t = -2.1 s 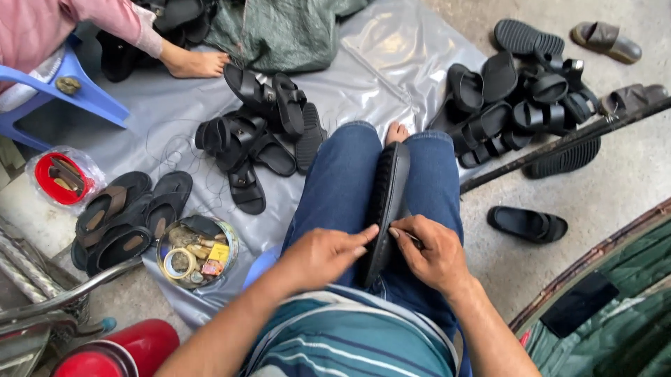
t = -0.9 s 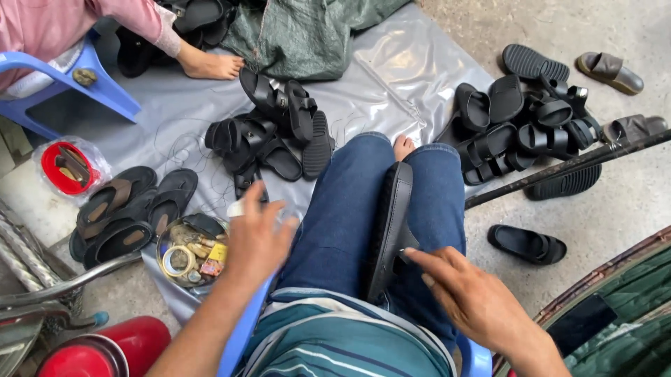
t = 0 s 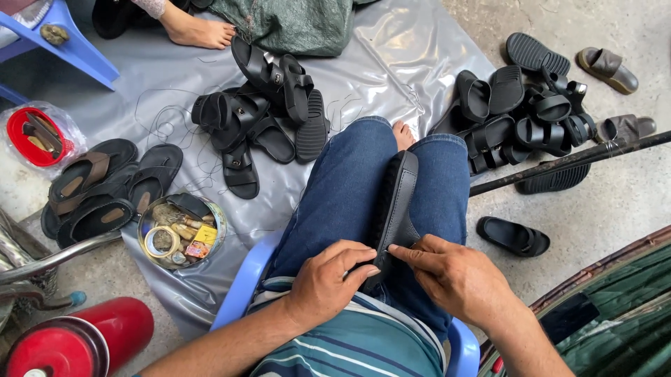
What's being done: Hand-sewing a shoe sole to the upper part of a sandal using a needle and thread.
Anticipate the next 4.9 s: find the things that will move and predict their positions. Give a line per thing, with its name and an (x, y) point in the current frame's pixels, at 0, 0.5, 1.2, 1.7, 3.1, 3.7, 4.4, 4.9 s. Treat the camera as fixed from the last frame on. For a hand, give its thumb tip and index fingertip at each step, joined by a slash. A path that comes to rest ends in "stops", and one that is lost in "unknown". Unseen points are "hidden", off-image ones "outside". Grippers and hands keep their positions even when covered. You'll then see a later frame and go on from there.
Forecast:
sewing awl needle: (393, 251) (401, 257) (397, 252) (411, 255) hidden (407, 243) (398, 251) (391, 242)
left hand: (371, 272)/(371, 255) (380, 275)/(384, 261) (376, 275)/(389, 273) (363, 257)/(396, 244) (354, 277)/(372, 260) (347, 316)/(360, 322) (282, 196)/(282, 208) (370, 267)/(369, 245)
right hand: (423, 275)/(394, 250) (419, 273)/(402, 257) (410, 271)/(400, 252) (440, 287)/(414, 250) (607, 273)/(594, 267) (397, 250)/(398, 244) (419, 271)/(398, 250) (422, 265)/(393, 243)

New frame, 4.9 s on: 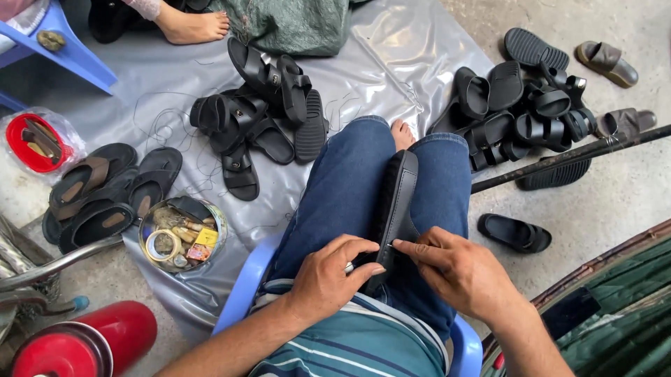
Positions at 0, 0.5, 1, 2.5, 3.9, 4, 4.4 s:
sewing awl needle: (395, 245) (396, 248) (401, 254) (427, 261) (419, 250) (422, 253) (407, 242)
left hand: (375, 270)/(373, 248) (379, 270)/(382, 252) (381, 272)/(386, 260) (384, 251)/(387, 249) (377, 282)/(383, 243) (372, 261)/(383, 246) (290, 194)/(292, 198)
right hand: (427, 268)/(398, 246) (421, 271)/(401, 242) (417, 267)/(406, 252) (414, 265)/(407, 266) (409, 252)/(404, 243) (410, 254)/(405, 245) (428, 265)/(409, 239)

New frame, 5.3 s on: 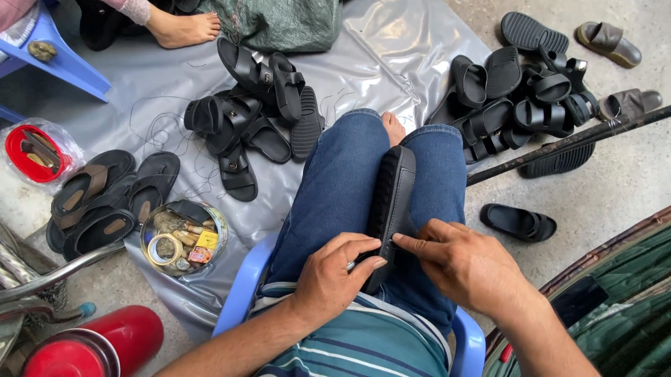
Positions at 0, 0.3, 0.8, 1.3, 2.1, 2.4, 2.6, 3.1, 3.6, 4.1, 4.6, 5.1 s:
sewing awl needle: (395, 241) (395, 240) (397, 244) (397, 242) (451, 245) (449, 257) (435, 247) (560, 216) (421, 241) (422, 246) (400, 237) (399, 237)
thin black thread: hidden hidden hidden (385, 262) (427, 246) (419, 246) (406, 248) hidden hidden hidden hidden hidden
left hand: (377, 265)/(376, 244) (377, 263)/(380, 246) (382, 266)/(385, 250) (370, 261)/(383, 256) (398, 260)/(402, 228) (402, 246)/(405, 246) (385, 256)/(387, 253) (358, 266)/(373, 244) (355, 287)/(368, 291) (349, 255)/(373, 236) (383, 264)/(378, 237) (383, 261)/(380, 240)
right hand: (430, 261)/(399, 240) (423, 263)/(397, 238) (412, 253)/(402, 240) (415, 263)/(398, 239) (486, 278)/(452, 243) (437, 275)/(432, 236) (421, 252)/(418, 268) (534, 222)/(562, 213) (410, 248)/(411, 242) (414, 260)/(412, 245) (437, 261)/(403, 237) (435, 260)/(402, 235)

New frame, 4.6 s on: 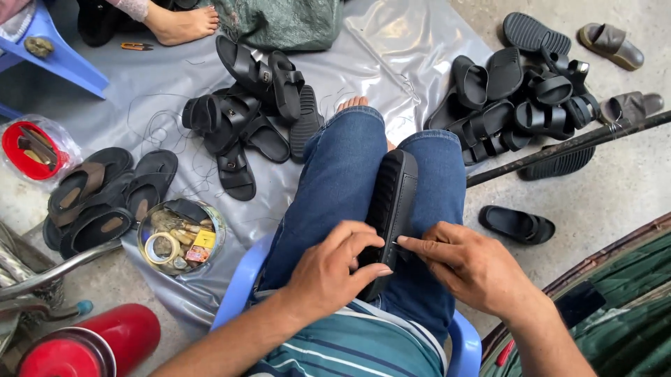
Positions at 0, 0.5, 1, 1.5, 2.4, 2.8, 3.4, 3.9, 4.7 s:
sewing awl needle: (399, 242) (399, 242) (396, 244) (401, 240) (431, 246) (436, 253) (424, 249) (414, 247) (421, 253)
thin black thread: hidden hidden hidden hidden hidden (399, 250) (378, 249) (361, 248) hidden
left hand: (382, 271)/(377, 242) (382, 267)/(379, 246) (381, 267)/(382, 249) (344, 254)/(348, 252) (397, 269)/(403, 233) (385, 251)/(386, 249) (364, 279)/(369, 273) (344, 261)/(354, 254) (332, 247)/(349, 232)
right hand: (437, 267)/(402, 243) (435, 266)/(401, 240) (419, 260)/(400, 243) (420, 256)/(409, 241) (473, 279)/(433, 242) (407, 256)/(402, 257) (542, 250)/(552, 262) (405, 253)/(404, 244) (414, 270)/(407, 247)

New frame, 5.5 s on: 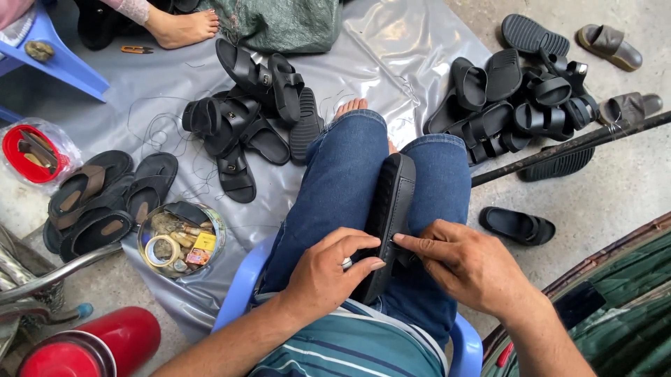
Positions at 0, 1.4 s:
left hand: (376, 265)/(376, 244) (374, 251)/(382, 243)
right hand: (433, 263)/(397, 239) (416, 260)/(400, 239)

